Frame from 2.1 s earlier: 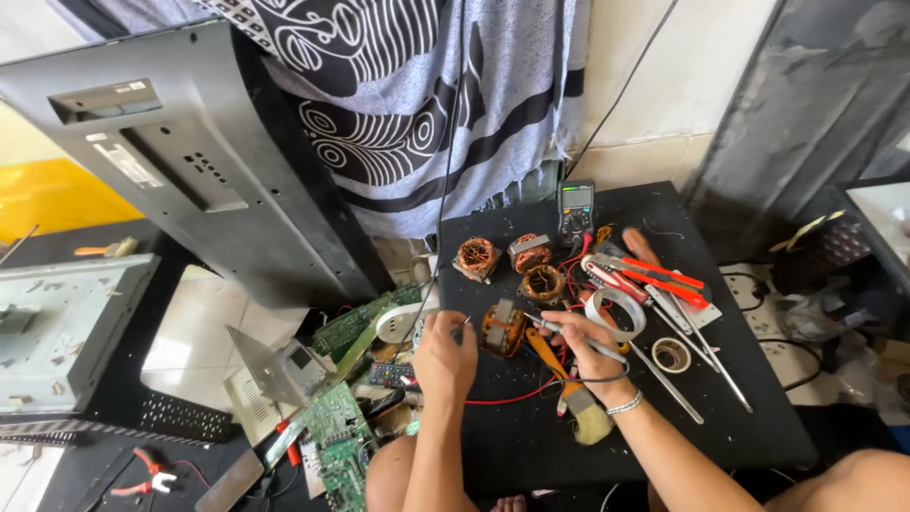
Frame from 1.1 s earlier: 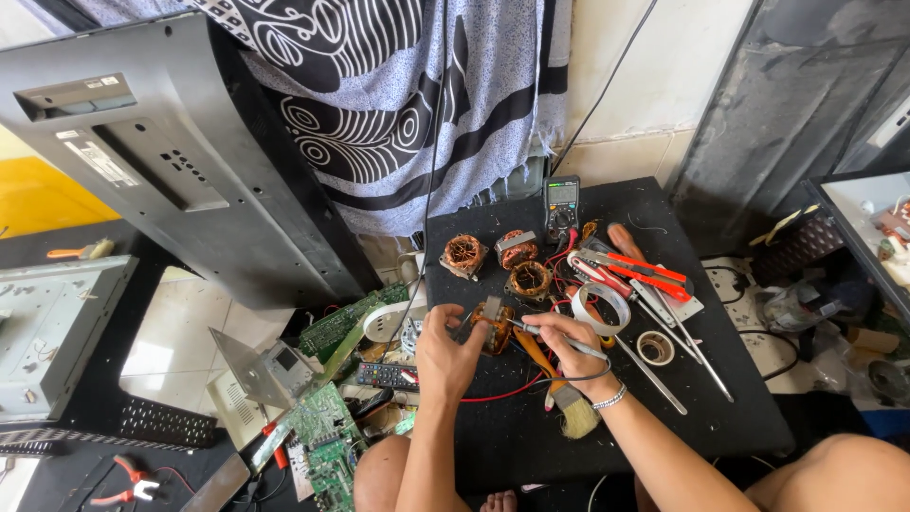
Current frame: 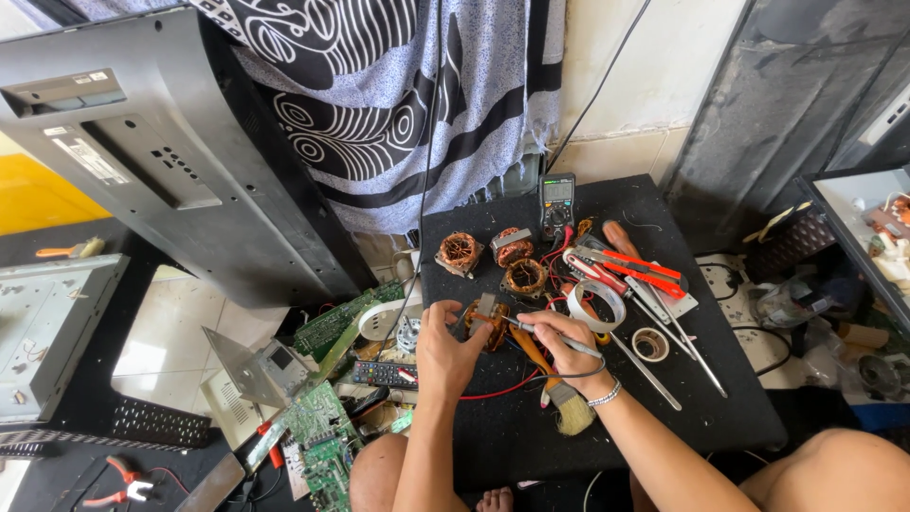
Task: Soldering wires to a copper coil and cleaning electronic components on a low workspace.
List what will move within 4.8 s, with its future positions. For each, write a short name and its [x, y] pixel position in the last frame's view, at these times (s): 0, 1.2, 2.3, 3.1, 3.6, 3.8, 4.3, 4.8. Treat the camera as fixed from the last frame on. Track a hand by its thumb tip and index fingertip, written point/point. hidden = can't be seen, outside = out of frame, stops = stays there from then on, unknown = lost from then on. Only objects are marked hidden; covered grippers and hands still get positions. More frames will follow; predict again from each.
right hand: [539, 327]/[521, 320] [519, 331]/[510, 321] stops

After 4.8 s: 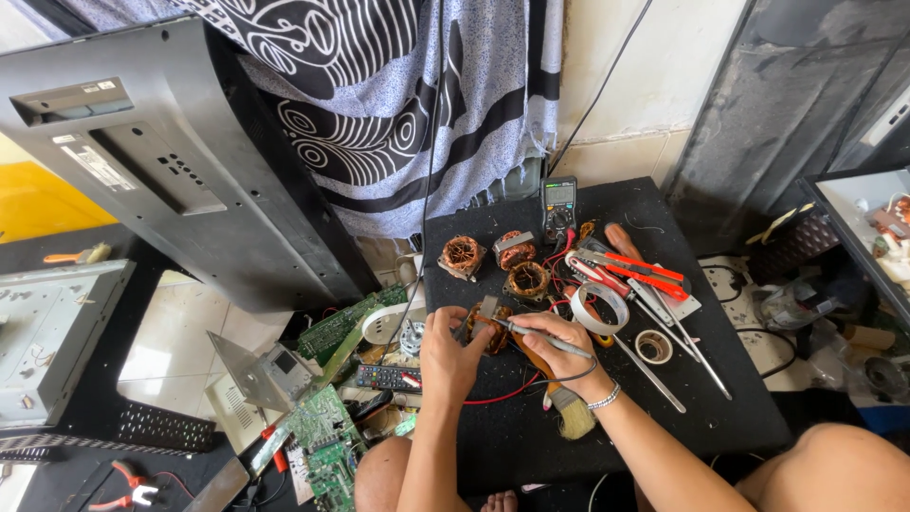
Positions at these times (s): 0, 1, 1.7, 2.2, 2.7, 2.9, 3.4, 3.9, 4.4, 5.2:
test probe with red lead: [459, 329] [460, 330] [451, 332] [448, 330] [446, 330] [446, 329] [446, 330] [446, 331] [446, 331] [439, 330]
left hand: [494, 331]/[463, 316] [494, 334]/[463, 317] [466, 321]/[461, 316] [460, 319]/[457, 322] [458, 332]/[446, 311] [457, 331]/[446, 311] [456, 331]/[446, 311] [457, 325]/[448, 316] [456, 328]/[448, 315] [446, 328]/[437, 311]

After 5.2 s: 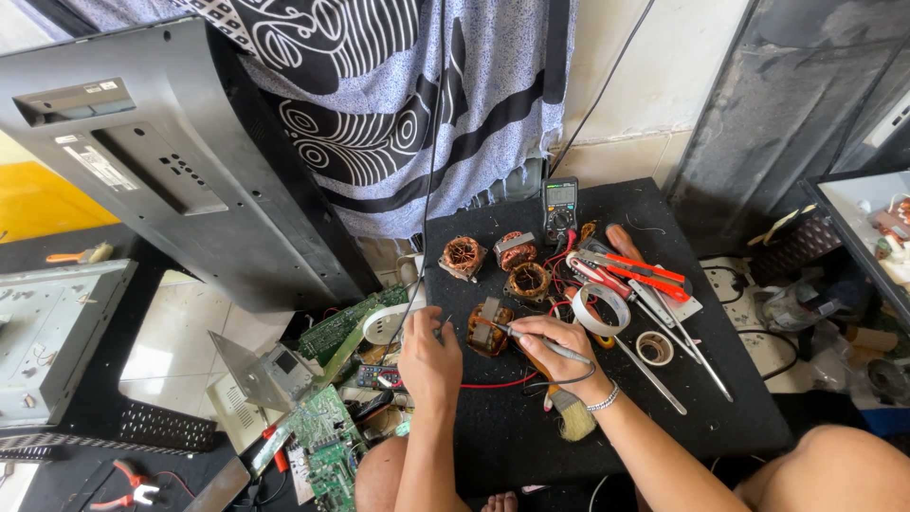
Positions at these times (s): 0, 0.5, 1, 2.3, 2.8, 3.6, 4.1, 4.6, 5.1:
copper coil stator with square steel core: [489, 326] [489, 326] [489, 326] [489, 326] [474, 320] [501, 337] stops
gray pen-shaped probe with black cord: [550, 344] [551, 345] [562, 331] [564, 341] [485, 311] [543, 340] [548, 346] [551, 343] [558, 331]
test probe with red lead: [439, 330] [439, 331] [424, 334] [446, 297] [416, 326] hidden hidden hidden hidden
left hand: [447, 329]/[438, 312] [448, 328]/[439, 312] [430, 347]/[427, 339] [458, 293]/[455, 297] [431, 322]/[428, 320] [516, 368]/[482, 313] [514, 365]/[489, 313] stops
right hand: [522, 338]/[513, 329] [521, 339]/[512, 330] [555, 321]/[530, 307] [551, 323]/[527, 315] [462, 343]/[474, 281] [523, 356]/[522, 312] [535, 330]/[527, 327] [540, 324]/[535, 324] [537, 329]/[530, 338]

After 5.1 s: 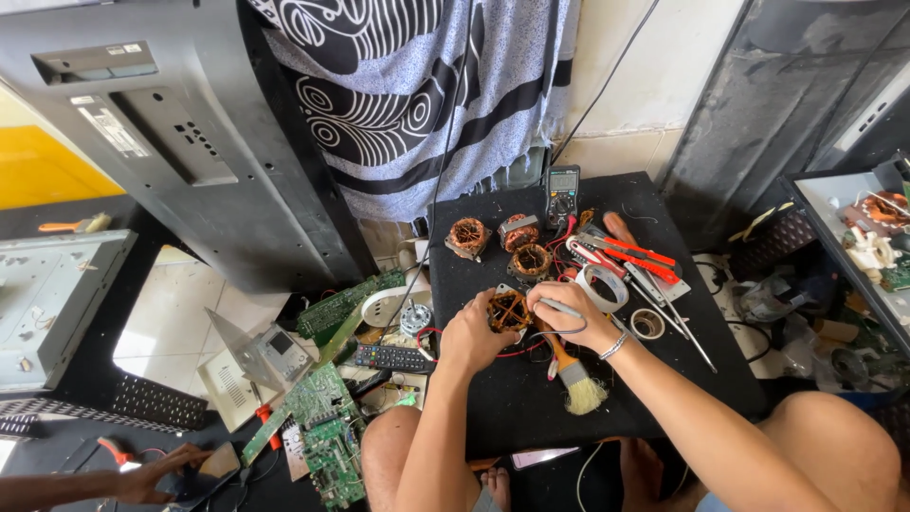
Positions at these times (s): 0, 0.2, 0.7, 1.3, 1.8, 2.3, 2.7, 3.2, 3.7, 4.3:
gray pen-shaped probe with black cord: [559, 306] [570, 290] [573, 308] hidden hidden hidden hidden hidden hidden hidden
left hand: [518, 339]/[492, 293] [518, 339]/[492, 294] [518, 324]/[517, 308] [521, 307]/[516, 304] [521, 308]/[518, 306] [523, 312]/[518, 308] stops
right hand: [539, 304]/[532, 312] [544, 287]/[534, 289] [568, 305]/[557, 296] [539, 302]/[536, 294] [539, 300]/[527, 291] [539, 301]/[533, 296] [539, 301]/[532, 296] [531, 304]/[530, 303] [538, 303]/[537, 304] [538, 302]/[537, 302]

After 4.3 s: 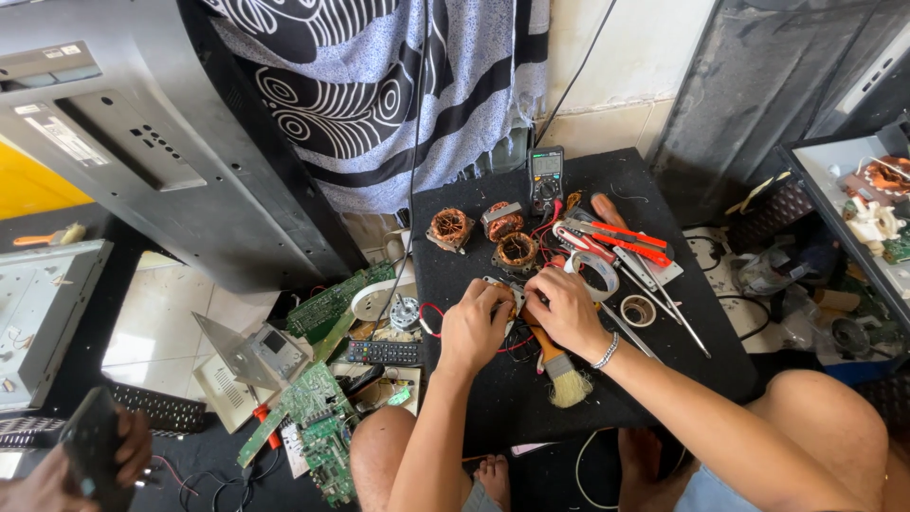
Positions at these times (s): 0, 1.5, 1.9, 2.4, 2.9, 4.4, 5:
left hand: [509, 308]/[506, 305] [508, 332]/[485, 283] [511, 334]/[486, 283] [509, 333]/[485, 282] [510, 332]/[485, 282] [510, 333]/[487, 281] [469, 311]/[443, 266]
right hand: [526, 292]/[526, 292] [511, 318]/[512, 329] [532, 288]/[528, 288] [520, 299]/[518, 300] [520, 297]/[518, 297] [522, 299]/[518, 303] [564, 309]/[570, 303]

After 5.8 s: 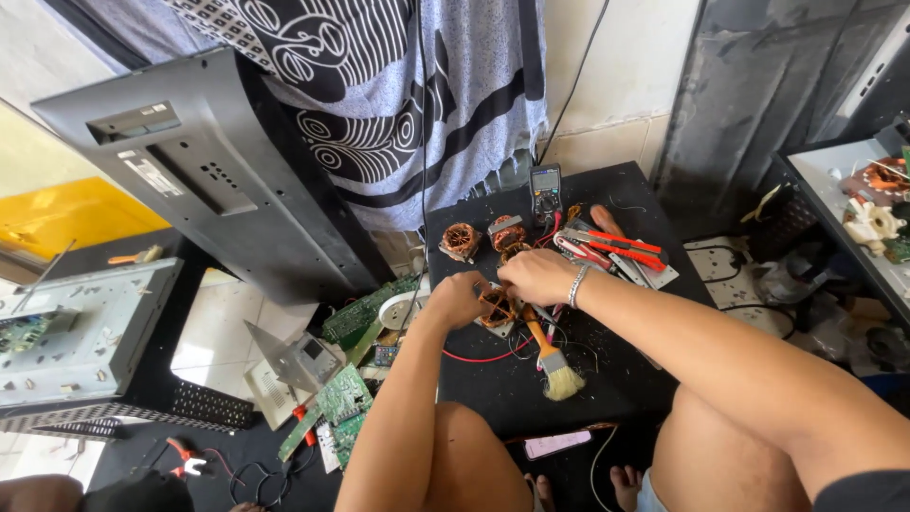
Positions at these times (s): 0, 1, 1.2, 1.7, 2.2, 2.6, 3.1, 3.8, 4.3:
copper coil stator with square steel core: [496, 309] [489, 290] stops
gray pen-shaped probe with black cord: [542, 313] [542, 313] [542, 313] [542, 313] [542, 313] [542, 313] [524, 283] [516, 250] [514, 257]
left hand: [489, 309]/[486, 297] [503, 288]/[501, 290] [498, 283]/[499, 283] [484, 271]/[487, 273] [487, 292]/[484, 293] [481, 287]/[480, 288] [466, 280]/[466, 284] [454, 276]/[454, 271] [462, 275]/[455, 270]
right hand: [509, 290]/[511, 285] [533, 232]/[536, 229] [550, 239]/[552, 238] [546, 247]/[549, 249] [549, 250]/[551, 250] [548, 247]/[550, 246] [522, 286]/[529, 293] [529, 254]/[523, 251] [526, 253]/[517, 255]

